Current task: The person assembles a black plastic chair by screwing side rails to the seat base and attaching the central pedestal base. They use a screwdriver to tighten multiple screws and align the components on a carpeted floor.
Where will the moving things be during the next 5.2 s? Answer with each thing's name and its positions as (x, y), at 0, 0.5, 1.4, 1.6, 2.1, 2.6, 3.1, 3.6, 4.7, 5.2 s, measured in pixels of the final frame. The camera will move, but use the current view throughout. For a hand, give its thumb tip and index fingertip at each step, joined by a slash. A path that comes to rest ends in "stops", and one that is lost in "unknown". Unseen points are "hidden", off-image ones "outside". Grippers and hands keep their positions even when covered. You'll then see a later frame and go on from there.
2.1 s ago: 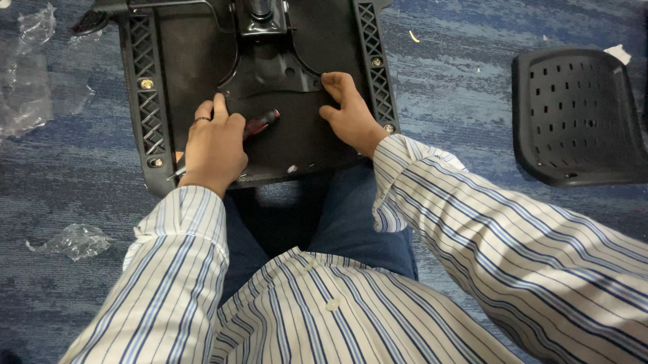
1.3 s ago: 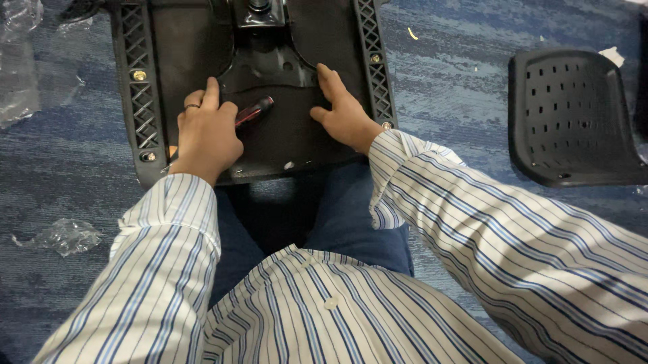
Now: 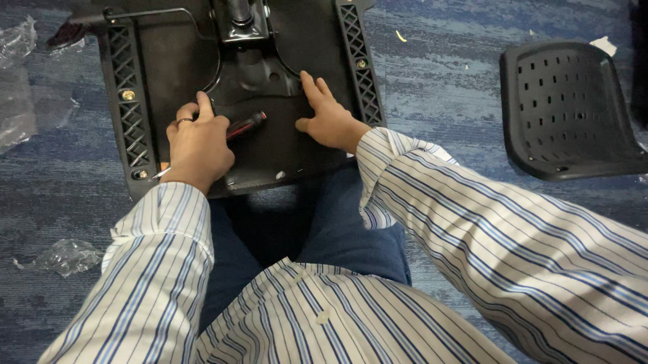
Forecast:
red and black screwdriver: (230, 132) (229, 133) (224, 134) (232, 136) (362, 179) (376, 186) (363, 185) (321, 151) (206, 152) (208, 155)
screw with brass washer: hidden hidden hidden hidden hidden hidden (400, 176) (405, 114) (235, 84) (230, 76)
left hand: (219, 154)/(222, 134) (218, 152)/(221, 132) (215, 151)/(218, 134) (226, 151)/(229, 134) (352, 184)/(364, 168) (372, 194)/(378, 181) (362, 192)/(368, 179) (339, 161)/(334, 153) (230, 148)/(221, 148) (231, 156)/(221, 150)
right hand: (301, 126)/(304, 71) (302, 127)/(305, 72) (305, 125)/(309, 74) (305, 126)/(317, 83) (404, 162)/(393, 159) (401, 190)/(398, 186) (398, 191)/(398, 182) (405, 119)/(406, 113) (234, 95)/(245, 82) (232, 72)/(240, 64)

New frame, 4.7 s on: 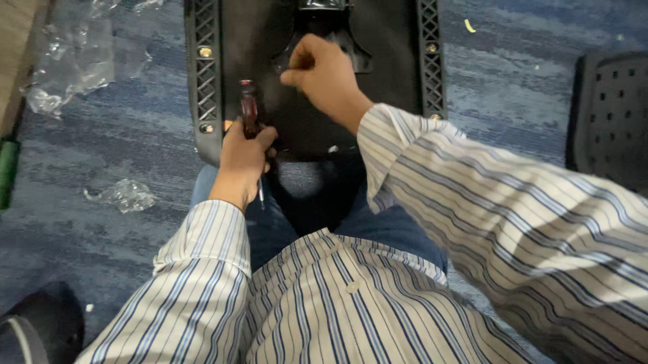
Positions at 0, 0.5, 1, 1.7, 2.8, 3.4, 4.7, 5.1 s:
red and black screwdriver: (252, 131) (253, 135) (255, 135) (253, 137) (254, 137) (250, 135) (252, 136) (269, 127)
screw with brass washer: (287, 69) (282, 62) (286, 59) hidden hidden (276, 61) (268, 63) (271, 57)
right hand: (284, 80)/(296, 68) (284, 58)/(292, 50) (283, 59)/(291, 51) (278, 63)/(278, 56) (269, 65)/(287, 58) (274, 68)/(284, 51) (269, 63)/(278, 52) (315, 82)/(324, 113)

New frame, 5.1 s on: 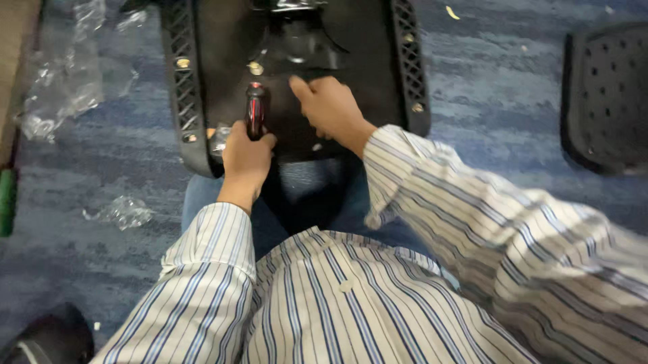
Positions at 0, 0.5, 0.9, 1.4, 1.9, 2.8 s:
red and black screwdriver: (254, 133) (396, 144) (428, 152) (415, 155) (406, 154) (322, 120)
small dark screw: hidden hidden hidden (463, 196) (467, 195) (374, 43)
left hand: (272, 136)/(263, 130) (415, 151)/(408, 144) (444, 163)/(436, 155) (429, 166)/(421, 161) (419, 165)/(413, 158) (324, 134)/(316, 120)
right hand: (294, 84)/(307, 114) (428, 153)/(423, 160) (453, 212)/(452, 206) (465, 205)/(464, 192) (466, 202)/(467, 197) (370, 44)/(371, 39)

